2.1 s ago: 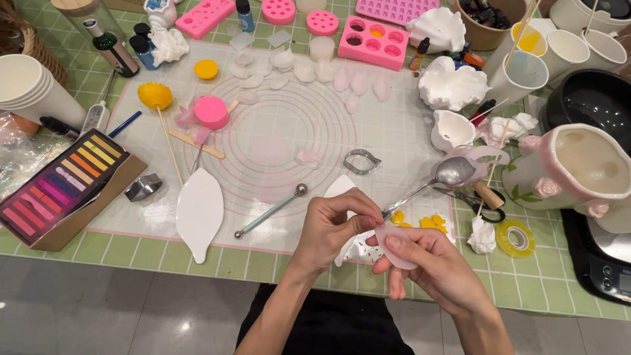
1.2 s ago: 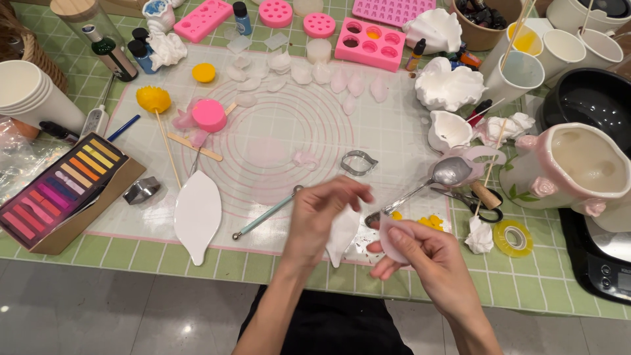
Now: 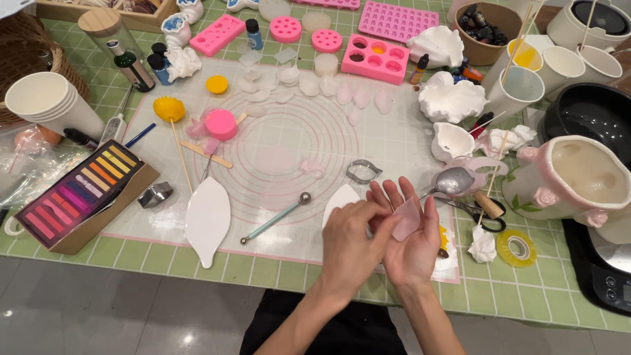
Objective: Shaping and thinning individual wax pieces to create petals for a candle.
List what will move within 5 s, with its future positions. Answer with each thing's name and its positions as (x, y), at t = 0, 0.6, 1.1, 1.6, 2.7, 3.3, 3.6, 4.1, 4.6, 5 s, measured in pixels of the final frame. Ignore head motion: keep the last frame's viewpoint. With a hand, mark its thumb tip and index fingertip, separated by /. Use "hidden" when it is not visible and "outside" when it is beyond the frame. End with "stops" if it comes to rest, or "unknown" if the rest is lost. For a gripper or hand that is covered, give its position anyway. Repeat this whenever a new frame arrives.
pale pink wax petal: (406, 219) (387, 234) (381, 214) (374, 194) (333, 111) stops
teal-handled metal ball tool: (275, 219) (275, 219) (275, 219) (275, 219) (275, 219) (278, 215) (230, 195) (226, 151) (237, 154) (228, 167)
small crumpled pink wax scrap: (312, 167) (312, 167) (312, 167) (312, 167) (312, 167) (312, 167) (298, 170) hidden hidden hidden
left hand: (398, 220)/(387, 216) (378, 220)/(383, 211) (371, 198)/(374, 195) (364, 174)/(368, 169) (319, 79)/(318, 73) (274, 222)/(268, 214) (220, 203)/(217, 198) (215, 156)/(211, 155) (221, 159)/(217, 150) (236, 158)/(238, 145)
right hand: (434, 199)/(402, 181) (397, 201)/(366, 206) (384, 210)/(362, 219) (376, 182)/(355, 191) (385, 172)/(372, 165) (300, 189)/(300, 183) (289, 175)/(288, 170) (278, 143)/(279, 144) (279, 141)/(275, 139) (282, 139)/(276, 142)

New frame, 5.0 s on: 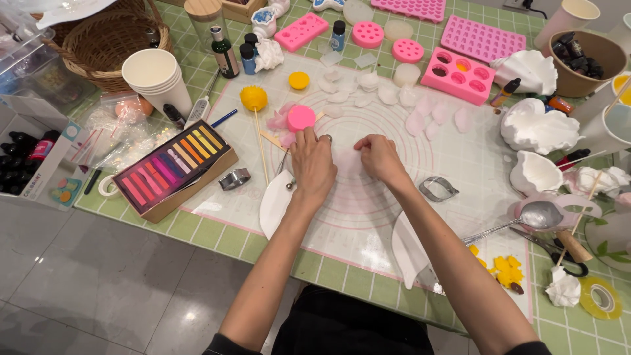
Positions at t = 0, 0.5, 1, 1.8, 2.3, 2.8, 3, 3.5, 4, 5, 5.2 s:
small crumpled pink wax scrap: hidden hidden (386, 176) (390, 176) (444, 164) outside (628, 209) (616, 208) (612, 203) hidden hidden
thin pink wax offcut strip: hidden (353, 153) (370, 144) (368, 140) (476, 150) (627, 219) (630, 222) (626, 213) (611, 208) (592, 210) (584, 210)
metal spoon: (514, 222) (514, 222) (514, 222) (514, 222) (514, 222) (509, 223) (504, 220) (555, 195) (551, 198) (543, 202) (537, 200)
left hand: (323, 160)/(327, 148) (343, 151)/(347, 148) (362, 140)/(361, 138) (353, 140)/(355, 137) (449, 145)/(463, 136) (531, 240)/(531, 218) (515, 234)/(525, 221) (568, 194)/(570, 193) (580, 220)/(574, 211) (546, 203)/(550, 199) (540, 203)/(545, 195)
right hand: (367, 148)/(360, 149) (370, 144)/(365, 137) (386, 189)/(381, 171) (391, 186)/(386, 157) (489, 152)/(458, 157) outside outside outside outside (606, 213)/(604, 200) (595, 220)/(594, 206)

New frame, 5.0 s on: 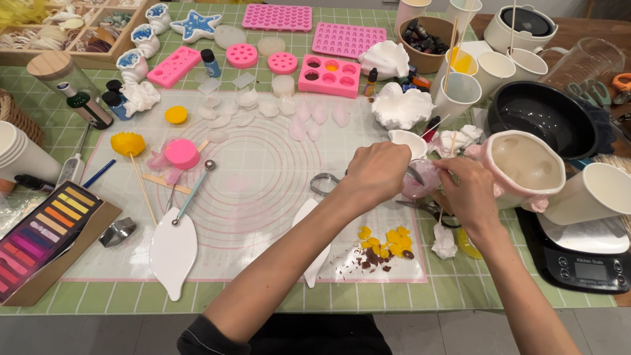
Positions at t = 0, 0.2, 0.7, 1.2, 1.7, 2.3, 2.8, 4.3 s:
thin pink wax offcut strip: (431, 172) (428, 173) (425, 175) (422, 174) (424, 171) (430, 178) (425, 185) hidden
metal spoon: (411, 173) (406, 172) (403, 172) (401, 174) (396, 179) (409, 172) (414, 170) (392, 188)
left hand: (387, 177)/(390, 173) (381, 178)/(385, 170) (376, 176)/(384, 174) (375, 178)/(383, 176) (371, 182)/(383, 177) (383, 174)/(388, 171) (387, 175)/(390, 167) (381, 197)/(391, 188)
right hand: (441, 171)/(436, 161) (437, 179)/(434, 167) (431, 187)/(427, 172) (426, 184)/(427, 175) (431, 178)/(432, 171) (445, 183)/(437, 177) (445, 185)/(434, 182) (444, 188)/(449, 185)

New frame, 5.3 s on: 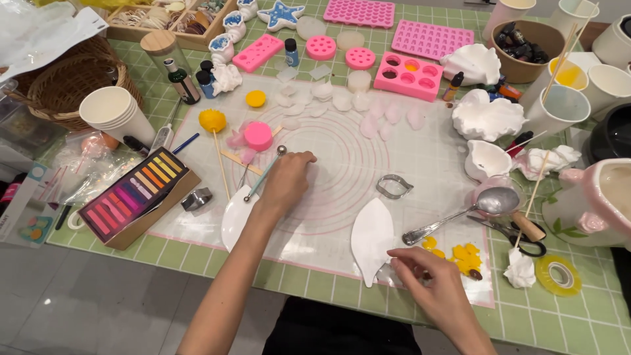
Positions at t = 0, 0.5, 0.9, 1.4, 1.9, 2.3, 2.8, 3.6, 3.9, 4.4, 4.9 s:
pale pink wax petal: hidden hidden hidden (340, 177) (379, 247) (376, 249) stops
white leaf-shaped veiner mold half: (236, 217) (236, 217) (236, 217) (236, 217) (236, 217) (236, 217) (236, 217) (236, 217) (236, 217) (246, 227) (229, 221)
left hand: (298, 172)/(311, 160) (299, 176)/(312, 164) (298, 174)/(312, 168) (332, 174)/(332, 160) (379, 237)/(377, 237) (374, 241)/(369, 239) (372, 242)/(366, 245) (372, 245)/(379, 236) (330, 217)/(332, 202) (256, 241)/(232, 222) (232, 230)/(208, 198)
right hand: (396, 264)/(393, 252) (411, 257)/(406, 247) (416, 256)/(408, 246) (403, 230)/(393, 218) (395, 250)/(386, 243) (400, 267)/(397, 251) (385, 278)/(379, 259) (383, 282)/(376, 264) (382, 282)/(378, 262) (366, 276)/(364, 249) (417, 263)/(409, 240)

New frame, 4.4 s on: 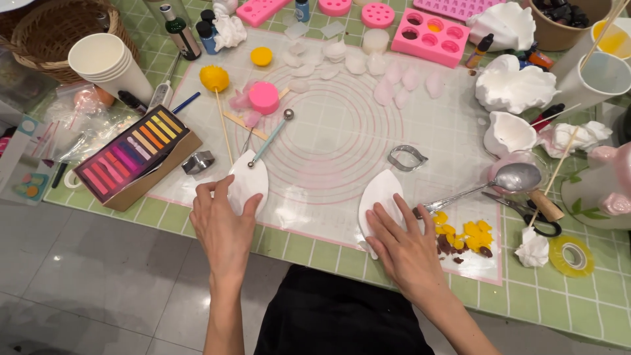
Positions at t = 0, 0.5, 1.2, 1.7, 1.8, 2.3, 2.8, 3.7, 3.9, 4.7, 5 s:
white leaf-shaped veiner mold half: (380, 204) (380, 204) (380, 204) (380, 204) hidden hidden hidden hidden hidden (392, 202) (419, 170)
white leaf-shaped veiner mold half: (247, 185) (236, 177) (408, 213) (436, 181) (430, 188) (403, 188) (404, 187) (401, 192) (401, 192) (404, 196) (440, 162)
left hand: (258, 199)/(233, 179) (232, 186)/(206, 151) (370, 185)/(376, 173) (374, 199)/(384, 166) (390, 209)/(394, 179) (380, 186)/(379, 182) (382, 184)/(379, 179) (381, 189)/(371, 180) (381, 189)/(369, 183) (383, 198)/(368, 159) (404, 170)/(378, 124)
right hand: (371, 240)/(370, 212) (426, 228)/(419, 204) (408, 251)/(392, 243) (457, 184)/(467, 166) (436, 169)/(431, 161) (430, 196)/(422, 187) (415, 223)/(406, 212) (416, 222)/(405, 212) (413, 224)/(406, 211) (393, 221)/(404, 209) (414, 193)/(413, 173)

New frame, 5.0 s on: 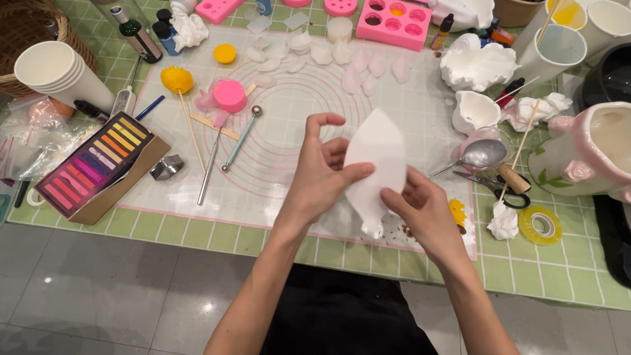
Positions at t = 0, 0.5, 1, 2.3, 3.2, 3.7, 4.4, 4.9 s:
white leaf-shaped veiner mold half: (376, 170) (370, 154) (361, 163) (353, 165) (358, 156) (366, 150) (378, 151) (405, 152)
white leaf-shaped veiner mold half: (376, 167) (369, 151) (361, 160) (354, 163) (359, 153) (367, 147) (380, 148) (406, 149)
left hand: (371, 168)/(343, 124) (377, 162)/(377, 155) (361, 163)/(366, 159) (361, 159)/(363, 158) (347, 169)/(343, 171) (361, 173)/(359, 160) (366, 176)/(371, 171) (389, 174)/(394, 173)
right hand: (383, 190)/(383, 169) (373, 173)/(369, 170) (364, 178)/(360, 174) (359, 181)/(354, 183) (362, 174)/(359, 156) (370, 158)/(370, 149) (385, 154)/(383, 147) (410, 156)/(405, 153)

